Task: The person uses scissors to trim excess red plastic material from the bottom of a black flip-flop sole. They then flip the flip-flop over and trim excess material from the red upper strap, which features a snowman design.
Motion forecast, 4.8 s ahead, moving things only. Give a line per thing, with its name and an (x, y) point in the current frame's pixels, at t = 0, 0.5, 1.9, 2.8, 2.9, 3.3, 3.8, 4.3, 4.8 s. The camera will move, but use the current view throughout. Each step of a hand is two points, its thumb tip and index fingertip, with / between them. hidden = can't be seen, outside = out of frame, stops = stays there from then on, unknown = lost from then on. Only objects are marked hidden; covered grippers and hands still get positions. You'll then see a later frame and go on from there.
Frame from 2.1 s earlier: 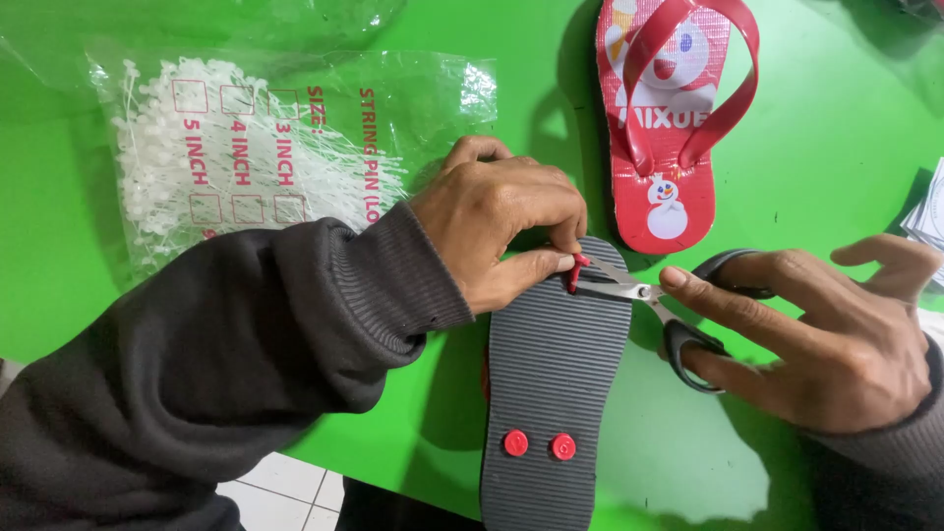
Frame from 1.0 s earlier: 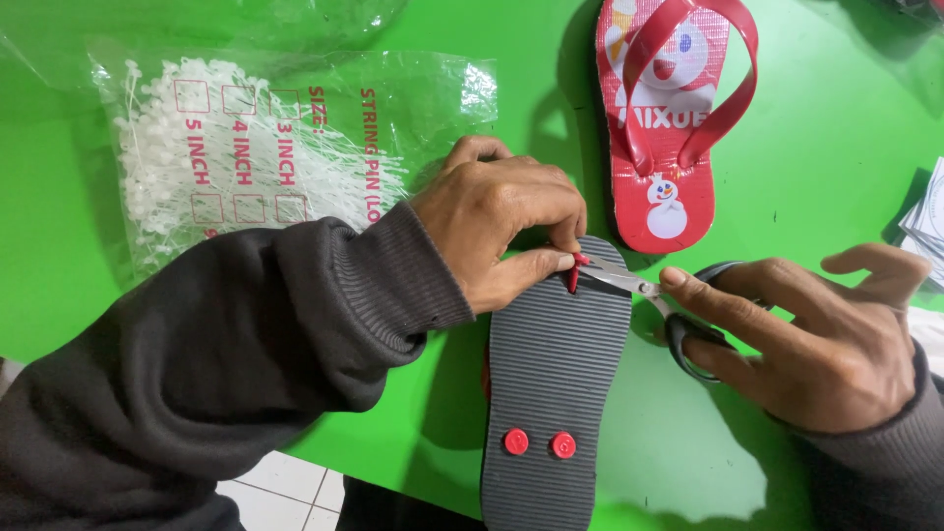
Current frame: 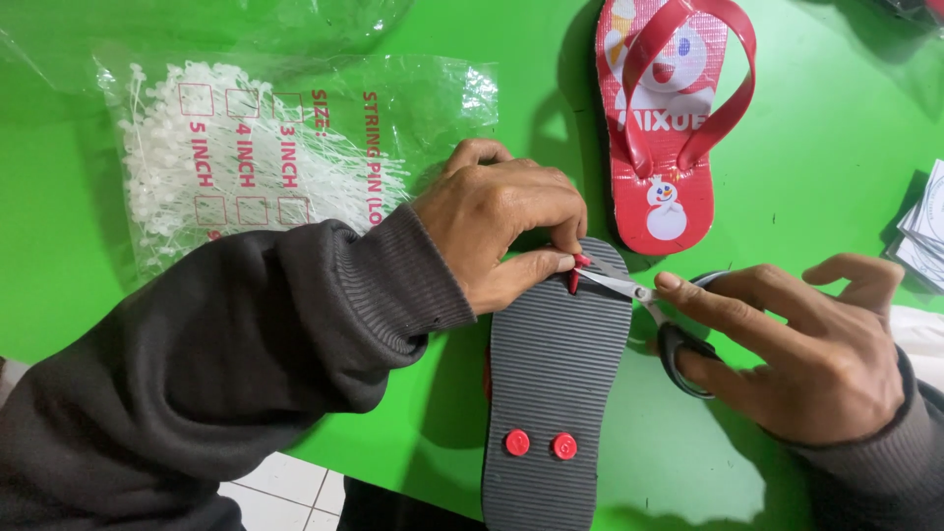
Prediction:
black-handled scissors: (658, 307) (660, 326) (702, 317) (749, 330) (757, 322) (748, 354) (730, 349) (654, 396) (665, 369)
flip-flop with black ribbed sole showing: (553, 386) (551, 388) (553, 382) (647, 386) (668, 395) (673, 409) (609, 265) (625, 287) (619, 291)
left hand: (567, 264)/(560, 256) (566, 265)/(564, 256) (585, 320)/(575, 311) (627, 385)/(658, 392) (658, 411)/(669, 405) (747, 480)/(739, 463) (616, 341)/(657, 315) (637, 375)/(637, 363) (628, 357)/(624, 356)
right hand: (675, 321)/(668, 280) (669, 382)/(658, 302) (706, 351)/(709, 289) (739, 394)/(731, 289) (760, 399)/(720, 295) (713, 421)/(714, 335) (670, 383)/(710, 329) (626, 441)/(647, 374) (648, 401)/(679, 353)

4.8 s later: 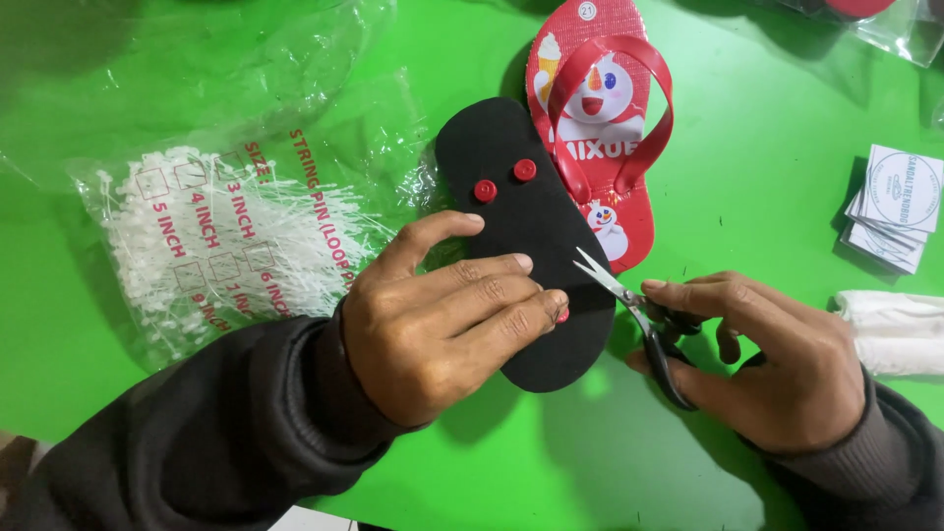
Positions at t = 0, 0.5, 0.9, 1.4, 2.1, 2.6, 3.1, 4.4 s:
black-handled scissors: (643, 316) (647, 298) (661, 255) (691, 238) (638, 268) (622, 264) (600, 246) (592, 245)
flip-flop with black ribbed sole showing: (527, 243) (512, 207) (504, 176) (492, 160) (482, 163) (491, 160) stops
left hand: (550, 305)/(555, 307) (525, 275)/(507, 289) (499, 213)/(492, 244) (499, 222)/(491, 222) (516, 234)/(505, 221) (496, 223)/(486, 230) (486, 209)/(470, 224) (502, 220)/(468, 218)
right hand: (639, 354)/(650, 294) (663, 328)/(660, 284) (684, 292)/(682, 239) (700, 268)/(704, 218) (655, 283)/(657, 236) (646, 285)/(644, 233) (615, 255)/(602, 204) (606, 258)/(589, 208)

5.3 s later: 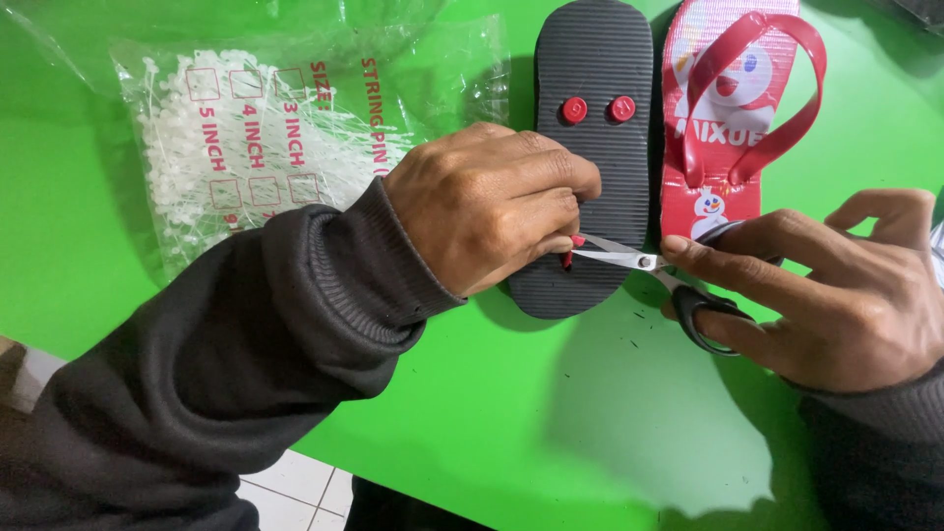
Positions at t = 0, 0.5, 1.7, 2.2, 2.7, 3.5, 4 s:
right hand: (686, 282)/(680, 240) (673, 294)/(675, 243) (673, 301)/(675, 250) (665, 301)/(672, 244) (669, 304)/(670, 250) (671, 294)/(672, 240) (666, 286)/(666, 235)

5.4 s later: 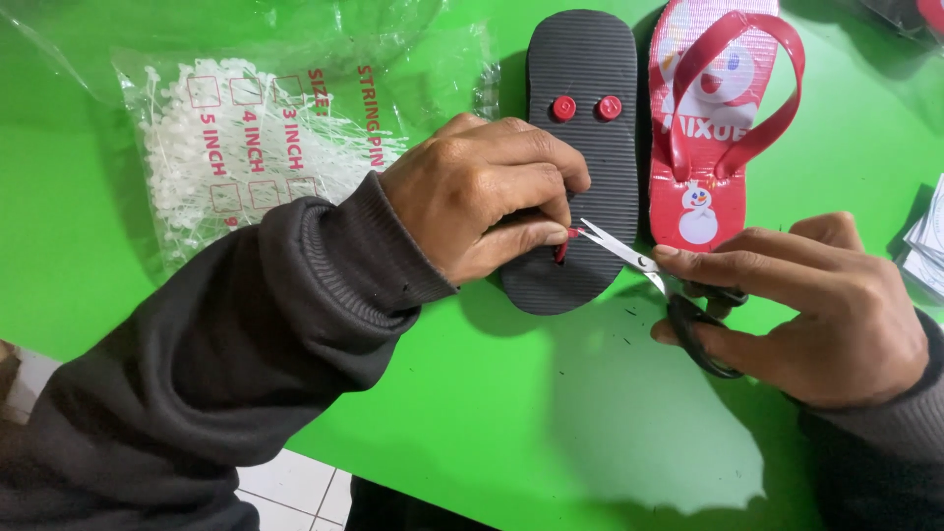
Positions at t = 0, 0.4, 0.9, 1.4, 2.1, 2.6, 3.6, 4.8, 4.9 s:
black-handled scissors: (667, 285) (698, 329) (690, 317) (668, 318) (676, 306) (661, 328) (685, 325) (756, 308) (757, 301)
flip-flop with black ribbed sole showing: (578, 161) (581, 164) (595, 165) (598, 167) (592, 170) (590, 173) (581, 176) (598, 174) (599, 173)
left hand: (566, 229)/(554, 224) (570, 248)/(579, 212) (556, 304)/(564, 256) (572, 296)/(553, 307) (565, 300)/(541, 330) (567, 301)/(546, 318) (585, 283)/(576, 277) (693, 271)/(666, 275) (696, 272)/(666, 275)
right hand: (671, 327)/(673, 257) (716, 367)/(698, 299) (705, 335)/(700, 286) (679, 341)/(682, 287) (686, 333)/(699, 275) (686, 347)/(672, 291) (700, 364)/(698, 296) (781, 341)/(778, 285) (780, 337)/(781, 276)

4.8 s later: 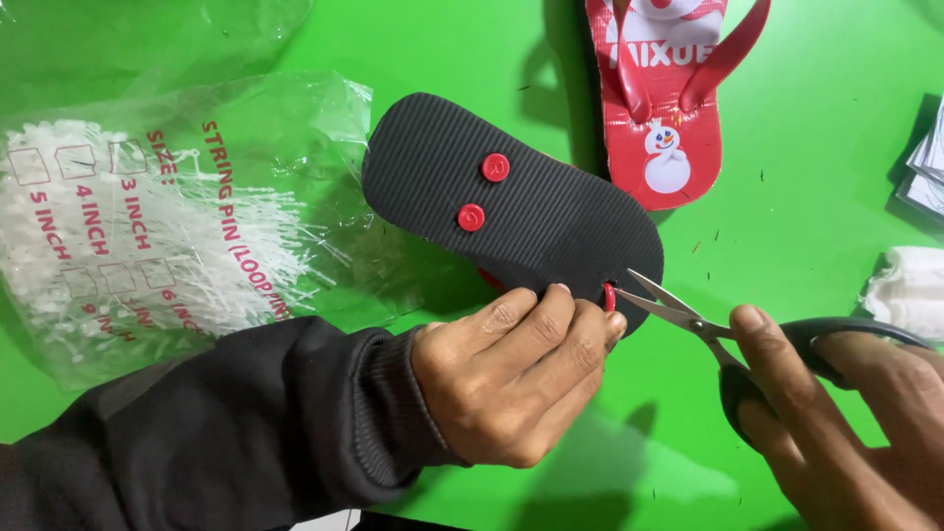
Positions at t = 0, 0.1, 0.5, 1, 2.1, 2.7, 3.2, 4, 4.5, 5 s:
black-handled scissors: (723, 339) (723, 333) (712, 335) (700, 321) (720, 309) (715, 306) (722, 300) (697, 297) (721, 284) (711, 291)
flip-flop with black ribbed sole showing: (513, 211) (514, 209) (518, 214) (520, 212) (524, 211) (529, 213) (524, 213) (528, 198) stops
left hand: (620, 336)/(599, 329) (624, 337)/(599, 329) (632, 327)/(601, 335) (640, 317)/(606, 324) (645, 318)/(613, 325) (643, 326)/(629, 321) (641, 323)/(627, 318) (624, 319)/(623, 314) stops
right hand: (752, 373)/(745, 318) (749, 372)/(748, 308) (749, 334)/(734, 306) (712, 344)/(722, 293) (743, 341)/(732, 276) (731, 334)/(720, 275) (738, 328)/(729, 269) (715, 313)/(704, 261) (753, 311)/(742, 255) (733, 307)/(719, 256)

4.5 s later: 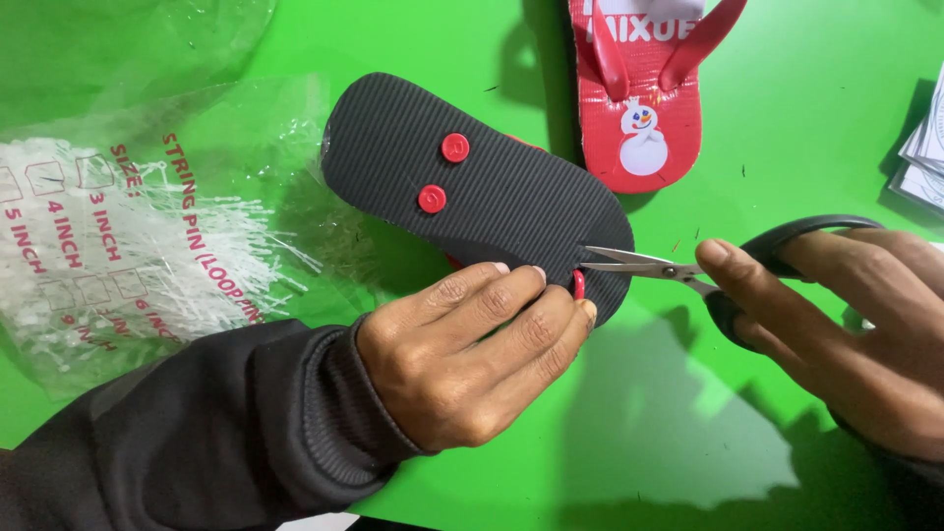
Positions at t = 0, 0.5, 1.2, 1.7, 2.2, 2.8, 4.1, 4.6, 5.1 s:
black-handled scissors: (693, 276) (681, 283) (689, 292) (682, 283) (681, 279) (677, 267) (641, 285) (634, 291) (621, 297)
flip-flop with black ribbed sole showing: (478, 195) (477, 194) (476, 188) (474, 189) (475, 190) (476, 184) (497, 174) (504, 174) (506, 173)
left hand: (582, 317)/(584, 310) (579, 313)/(580, 311) (571, 307)/(577, 306) (571, 305)/(576, 303) (570, 304)/(575, 307) (561, 308)/(563, 313) (520, 325)/(502, 343) (508, 326)/(494, 341) (495, 313)/(476, 341)
right hand: (729, 303)/(710, 245) (705, 299)/(687, 247) (715, 321)/(690, 255) (711, 298)/(695, 252) (734, 297)/(696, 251) (716, 273)/(690, 239) (677, 292)/(644, 255) (707, 297)/(640, 262) (662, 294)/(621, 263)

